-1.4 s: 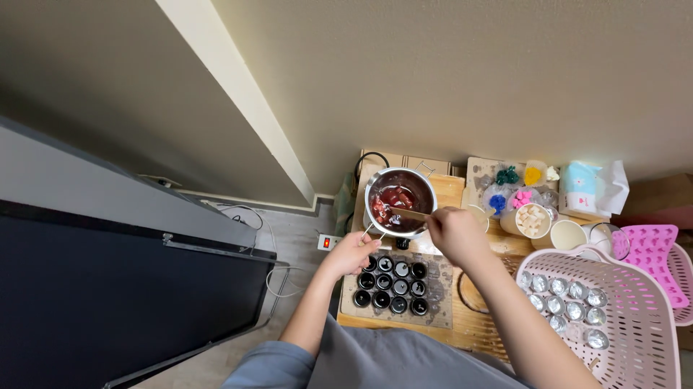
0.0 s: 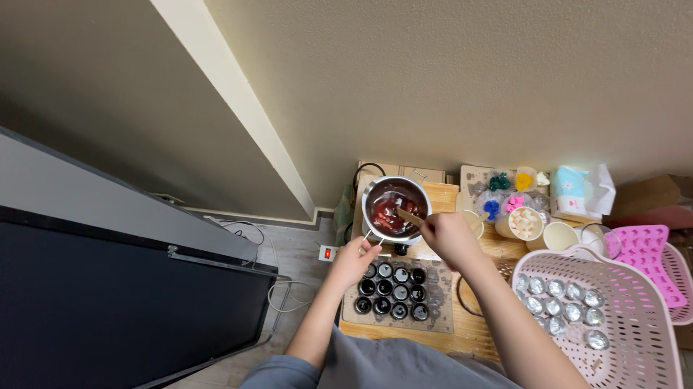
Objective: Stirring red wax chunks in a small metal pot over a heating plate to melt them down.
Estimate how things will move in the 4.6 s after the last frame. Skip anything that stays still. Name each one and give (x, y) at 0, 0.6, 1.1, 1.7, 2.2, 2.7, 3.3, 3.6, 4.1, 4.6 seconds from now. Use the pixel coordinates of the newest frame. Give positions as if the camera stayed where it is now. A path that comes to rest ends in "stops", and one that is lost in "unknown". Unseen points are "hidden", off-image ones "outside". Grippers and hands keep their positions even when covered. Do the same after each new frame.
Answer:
wooden stirring stick: (412, 218) (405, 223) (410, 220) (408, 225) (406, 215) (398, 226) (405, 214) (413, 212) (395, 223) (407, 227)

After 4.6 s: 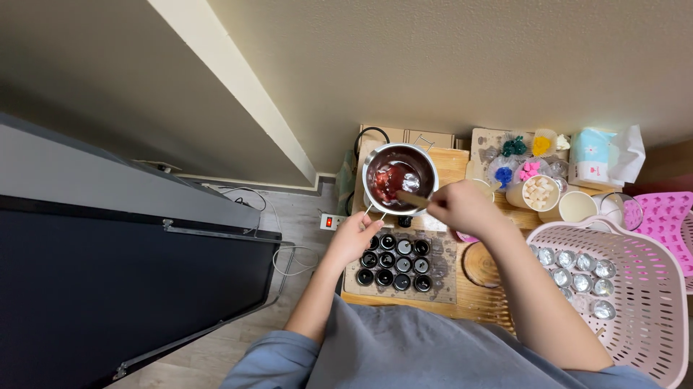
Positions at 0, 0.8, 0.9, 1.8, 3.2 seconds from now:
wooden stirring stick: (414, 200) (419, 187) (406, 194) (425, 186) (421, 181)

